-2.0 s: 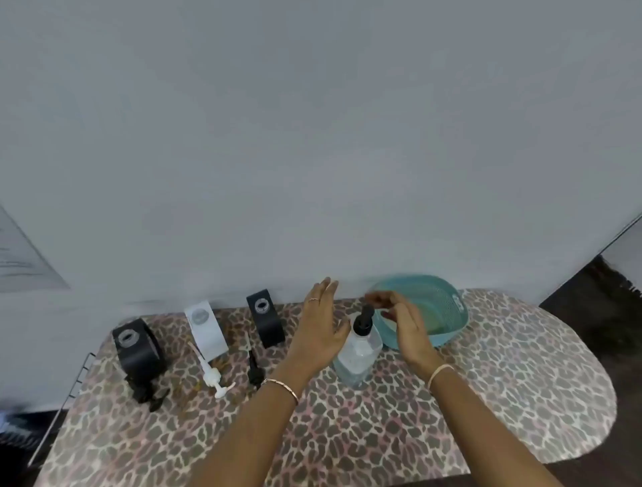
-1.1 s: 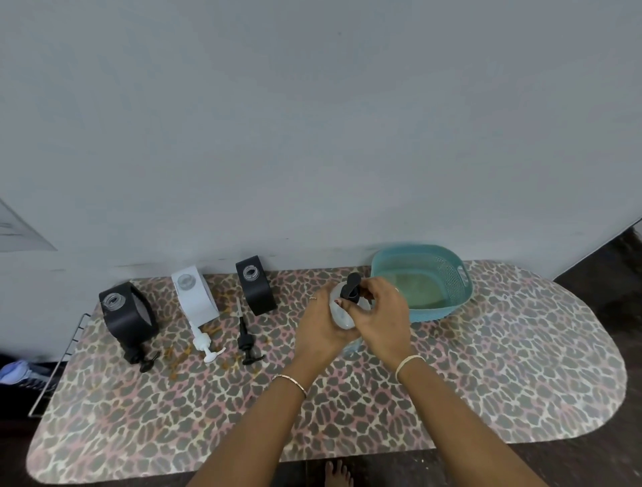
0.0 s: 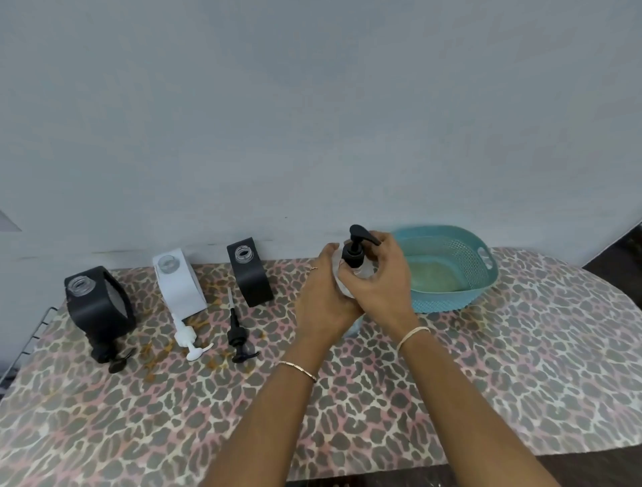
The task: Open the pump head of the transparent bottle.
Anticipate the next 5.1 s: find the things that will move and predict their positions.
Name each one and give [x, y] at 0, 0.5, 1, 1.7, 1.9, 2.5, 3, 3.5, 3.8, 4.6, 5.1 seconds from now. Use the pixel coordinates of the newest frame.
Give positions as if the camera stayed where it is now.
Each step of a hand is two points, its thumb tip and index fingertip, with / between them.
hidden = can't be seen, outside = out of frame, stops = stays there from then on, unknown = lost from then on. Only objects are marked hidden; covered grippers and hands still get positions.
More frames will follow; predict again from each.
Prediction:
transparent plastic bottle: [350, 285] [348, 309] [351, 327] [347, 325] [347, 324] [346, 327] [346, 326] stops
black pump head with long tube: [355, 248] [353, 251] [353, 250] [349, 249] [351, 252] [351, 250] [352, 244] [350, 245] [362, 238] [536, 214] [564, 280]
left hand: [376, 291]/[346, 247] [362, 285]/[335, 247] [374, 296]/[336, 252] [370, 302]/[326, 247] [370, 301]/[327, 245] [374, 303]/[327, 247] [376, 302]/[326, 245] [374, 302]/[325, 246] [376, 302]/[328, 247] [377, 305]/[335, 248] [379, 304]/[335, 248]
right hand: [335, 259]/[348, 240] [342, 263]/[355, 245] [344, 260]/[350, 241] [343, 256]/[354, 241] [333, 258]/[351, 239] [339, 258]/[357, 242] [335, 250]/[351, 236] [334, 255]/[348, 239] [345, 239]/[352, 233] [497, 196]/[480, 198] [536, 263]/[556, 258]

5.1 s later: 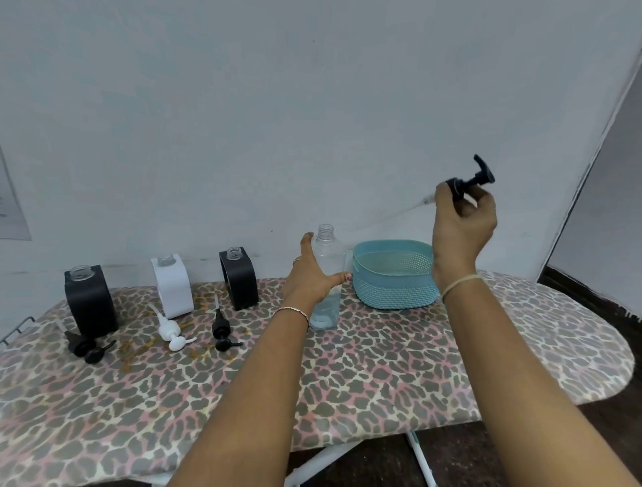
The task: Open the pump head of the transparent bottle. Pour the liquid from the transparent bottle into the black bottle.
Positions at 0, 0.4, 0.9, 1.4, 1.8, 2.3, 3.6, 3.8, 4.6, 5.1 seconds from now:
transparent plastic bottle: [326, 276] [326, 276] [326, 276] [325, 276] [325, 276] [324, 276] [329, 274] [335, 273] [339, 280] [336, 279]
black pump head with long tube: [460, 187] [422, 276] [407, 308] [398, 314] [398, 314] [394, 318] stops
black square bottle: [240, 278] [240, 278] [240, 278] [240, 278] [240, 278] [240, 278] [265, 285] [275, 293] [282, 296] [276, 298]
left hand: [351, 275]/[313, 234] [352, 275]/[313, 234] [350, 275]/[312, 235] [350, 275]/[312, 235] [351, 276]/[312, 235] [334, 250]/[288, 231] [280, 285]/[262, 269] [291, 293]/[273, 275] [295, 299]/[271, 265] [290, 297]/[268, 267]
right hand: [444, 184]/[457, 184] [413, 275]/[425, 271] [394, 311]/[410, 305] [391, 315]/[403, 305] [383, 309]/[407, 296] [310, 300]/[350, 267] [305, 281]/[338, 260] [316, 285]/[344, 251] [343, 295]/[334, 252] [340, 292]/[325, 250]

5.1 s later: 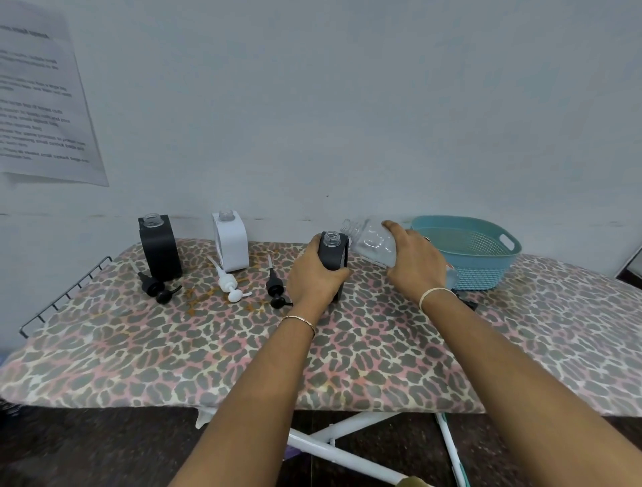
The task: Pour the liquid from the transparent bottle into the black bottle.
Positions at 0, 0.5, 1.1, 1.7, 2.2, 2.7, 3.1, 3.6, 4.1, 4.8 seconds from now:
transparent plastic bottle: [395, 251] [395, 250] [398, 245] [401, 243] [401, 239] stops
right hand: [399, 266]/[387, 220] [401, 261]/[382, 218] [403, 253]/[382, 213] [402, 248]/[381, 213] [401, 246]/[381, 211] [405, 239]/[380, 208] stops

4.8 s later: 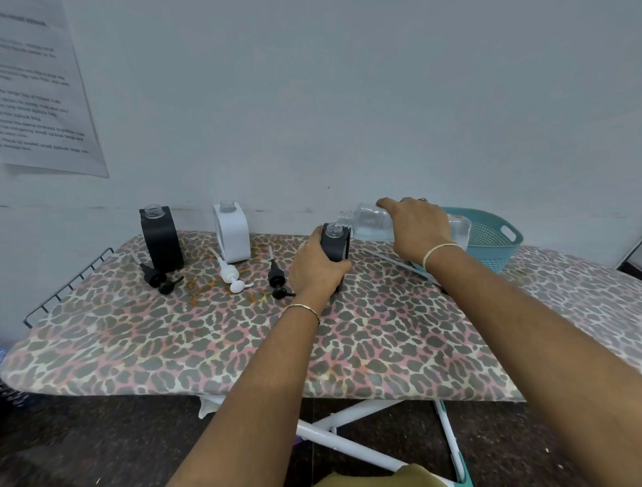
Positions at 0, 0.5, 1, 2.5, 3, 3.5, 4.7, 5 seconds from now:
right hand: [405, 228]/[381, 197] [406, 228]/[381, 198] [404, 228]/[382, 198] [405, 233]/[385, 203] [409, 236]/[391, 208] [409, 234]/[389, 205] [408, 230]/[387, 200] [408, 229]/[386, 200]

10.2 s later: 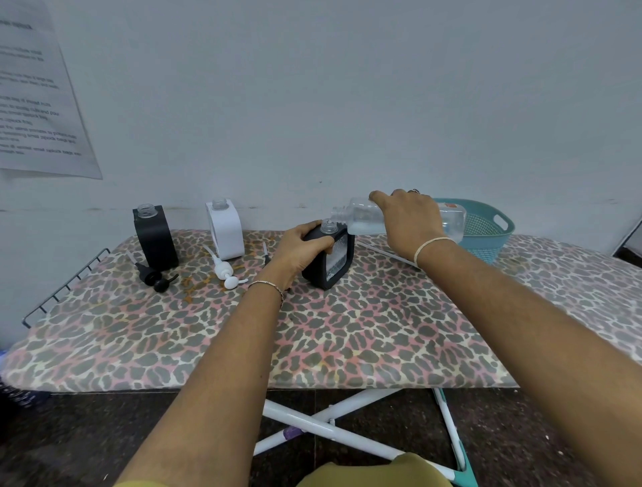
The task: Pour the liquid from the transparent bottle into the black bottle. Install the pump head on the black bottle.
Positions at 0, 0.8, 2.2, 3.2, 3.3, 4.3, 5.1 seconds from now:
transparent plastic bottle: [397, 218] [398, 225] [398, 232] stops
black pump head with short tube: [267, 258] [267, 258] [267, 258] [267, 258] [267, 258] [276, 255] [326, 178]
left hand: [331, 246]/[326, 223] [332, 247]/[328, 222] [331, 248]/[323, 221] [318, 261]/[321, 228] [316, 261]/[316, 227] [268, 258]/[283, 239] [333, 183]/[324, 164]
right hand: [399, 217]/[377, 192] [400, 227]/[381, 199] [376, 235]/[410, 221] [350, 272]/[374, 255] [335, 277]/[368, 253] [322, 283]/[361, 257] [322, 283]/[360, 260]

